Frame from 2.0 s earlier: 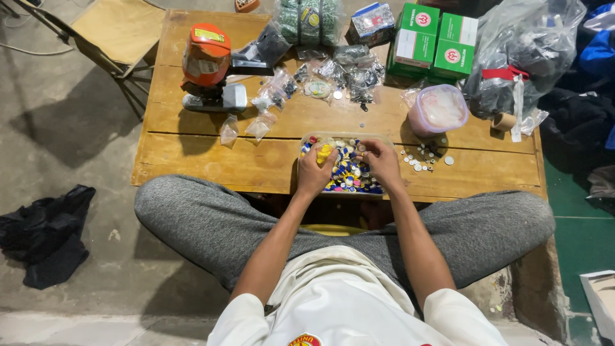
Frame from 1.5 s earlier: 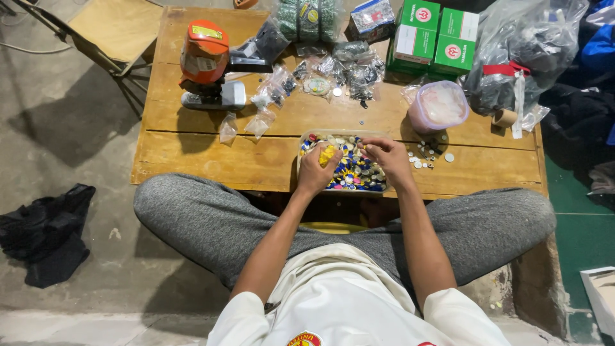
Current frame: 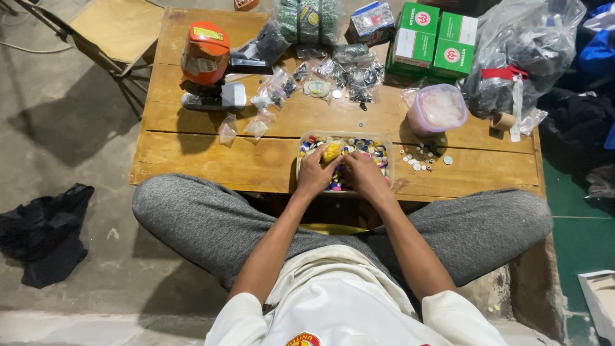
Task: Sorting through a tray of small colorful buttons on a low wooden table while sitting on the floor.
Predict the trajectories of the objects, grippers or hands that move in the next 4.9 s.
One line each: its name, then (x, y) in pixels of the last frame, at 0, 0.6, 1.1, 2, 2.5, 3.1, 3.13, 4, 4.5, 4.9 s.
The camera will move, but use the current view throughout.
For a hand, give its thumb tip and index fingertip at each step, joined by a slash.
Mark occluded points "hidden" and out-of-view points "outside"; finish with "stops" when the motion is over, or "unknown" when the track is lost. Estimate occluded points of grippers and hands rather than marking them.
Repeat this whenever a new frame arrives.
left hand: (343, 157)/(333, 148) (343, 157)/(333, 153) (337, 151)/(329, 147) (339, 154)/(330, 143) (345, 157)/(336, 147) (351, 163)/(342, 153) (351, 163)/(343, 153) (350, 168)/(348, 155) (348, 157)/(347, 152) (345, 155)/(344, 152)
right hand: (344, 173)/(342, 162) (358, 155)/(356, 146) (363, 154)/(359, 143) (353, 158)/(351, 148) (356, 155)/(352, 147) (360, 145)/(357, 138) (359, 145)/(357, 138) (348, 153)/(347, 148) (354, 157)/(352, 150) (354, 160)/(352, 154)

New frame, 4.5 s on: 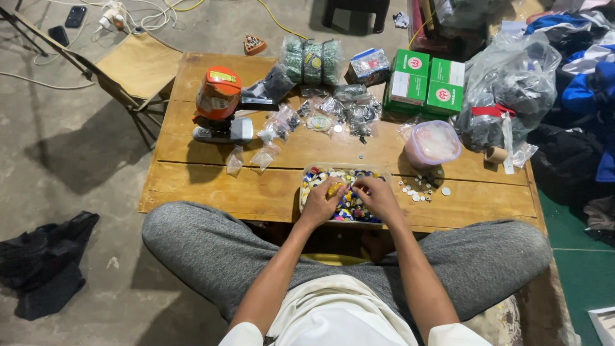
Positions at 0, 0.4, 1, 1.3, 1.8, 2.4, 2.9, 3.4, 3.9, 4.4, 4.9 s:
left hand: (349, 188)/(348, 183) (346, 186)/(345, 184) (348, 200)/(349, 190) (347, 203)/(351, 189) (342, 206)/(350, 190) (347, 204)/(350, 191) (344, 203)/(345, 189) (348, 202)/(348, 189) (345, 206)/(350, 191) (347, 202)/(350, 191) (345, 200)/(349, 191)

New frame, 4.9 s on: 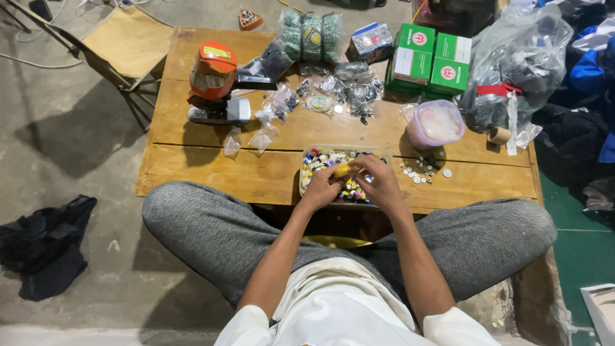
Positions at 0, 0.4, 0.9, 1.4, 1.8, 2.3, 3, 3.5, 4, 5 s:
small clear bag of yellow buttons: (342, 171) (344, 171) (343, 170) (326, 161) (328, 161) (328, 162) (338, 173) (334, 170) (330, 166) (336, 176)
left hand: (346, 182)/(350, 173) (352, 180)/(352, 171) (353, 177)/(349, 168) (336, 164)/(334, 163) (337, 163)/(335, 163) (340, 164)/(338, 164) (353, 176)/(346, 171) (350, 172)/(345, 166) (341, 166)/(337, 163) (345, 181)/(347, 170)
right hand: (354, 174)/(349, 164) (354, 175)/(349, 165) (360, 172)/(353, 160) (371, 180)/(366, 173) (363, 184)/(361, 180) (357, 185)/(358, 181) (358, 160)/(356, 157) (364, 161)/(360, 156) (353, 168)/(352, 161) (347, 168)/(344, 166)

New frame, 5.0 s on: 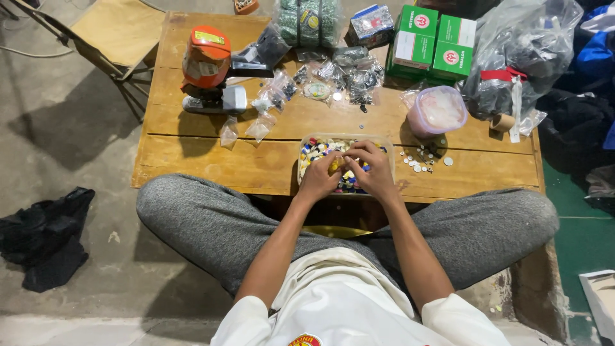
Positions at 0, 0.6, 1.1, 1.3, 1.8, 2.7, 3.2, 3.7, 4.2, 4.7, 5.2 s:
small clear bag of yellow buttons: (335, 164) (330, 159) (331, 158) (327, 156) (326, 153) (324, 153) (322, 153) (322, 155) (325, 156) (334, 167) (332, 162)
left hand: (344, 169)/(346, 158) (345, 158)/(342, 153) (346, 159)/(338, 154) (342, 154)/(336, 153) (336, 150)/(333, 150) (336, 151)/(334, 150) (331, 149)/(330, 152) (331, 148)/(329, 152) (339, 156)/(331, 153) (341, 174)/(338, 164) (345, 166)/(339, 159)
right hand: (346, 156)/(343, 154) (355, 162)/(358, 146) (353, 161)/(350, 150) (352, 159)/(349, 149) (360, 160)/(351, 146) (368, 157)/(358, 140) (350, 164)/(345, 160) (343, 159)/(342, 154) (346, 157)/(346, 152) (343, 162)/(340, 157) (354, 172)/(355, 158)

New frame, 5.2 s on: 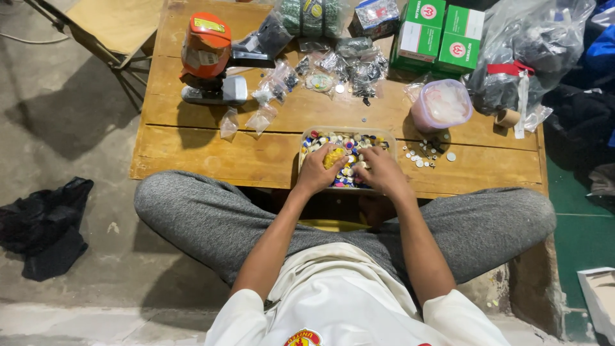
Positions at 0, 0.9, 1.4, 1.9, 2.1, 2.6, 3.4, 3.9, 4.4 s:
right hand: (356, 166)/(357, 151) (357, 154)/(355, 141) (360, 158)/(355, 137) (355, 160)/(352, 141) (355, 159)/(352, 139) (355, 158)/(351, 151) (348, 152)/(348, 146) (345, 162)/(342, 149) (351, 155)/(346, 150)

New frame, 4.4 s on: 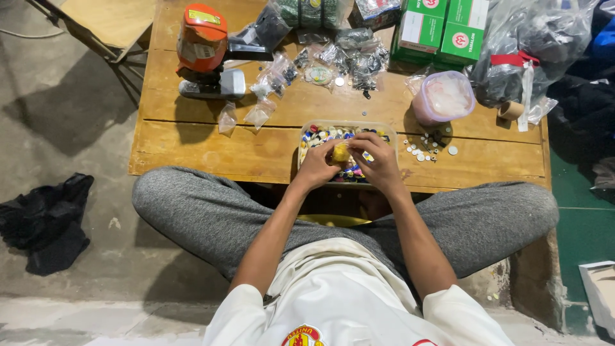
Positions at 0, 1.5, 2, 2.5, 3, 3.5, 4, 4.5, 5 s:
small clear bag of yellow buttons: (341, 152) (338, 152) (339, 151) (333, 150) (328, 148) (331, 150) (337, 156) (328, 148) (330, 149)
left hand: (347, 163)/(351, 142) (345, 164)/(348, 152) (347, 165)/(349, 149) (346, 160)/(342, 144) (345, 152)/(335, 143) (349, 155)/(338, 145) (350, 162)/(345, 149) (343, 147)/(335, 141) (347, 150)/(337, 145)
right hand: (351, 150)/(346, 145) (347, 155)/(344, 147) (345, 154)/(342, 145) (359, 148)/(350, 136) (360, 147)/(358, 141) (356, 144)/(356, 139) (352, 145)/(349, 142) (356, 141)/(354, 135) (357, 140)/(355, 136)

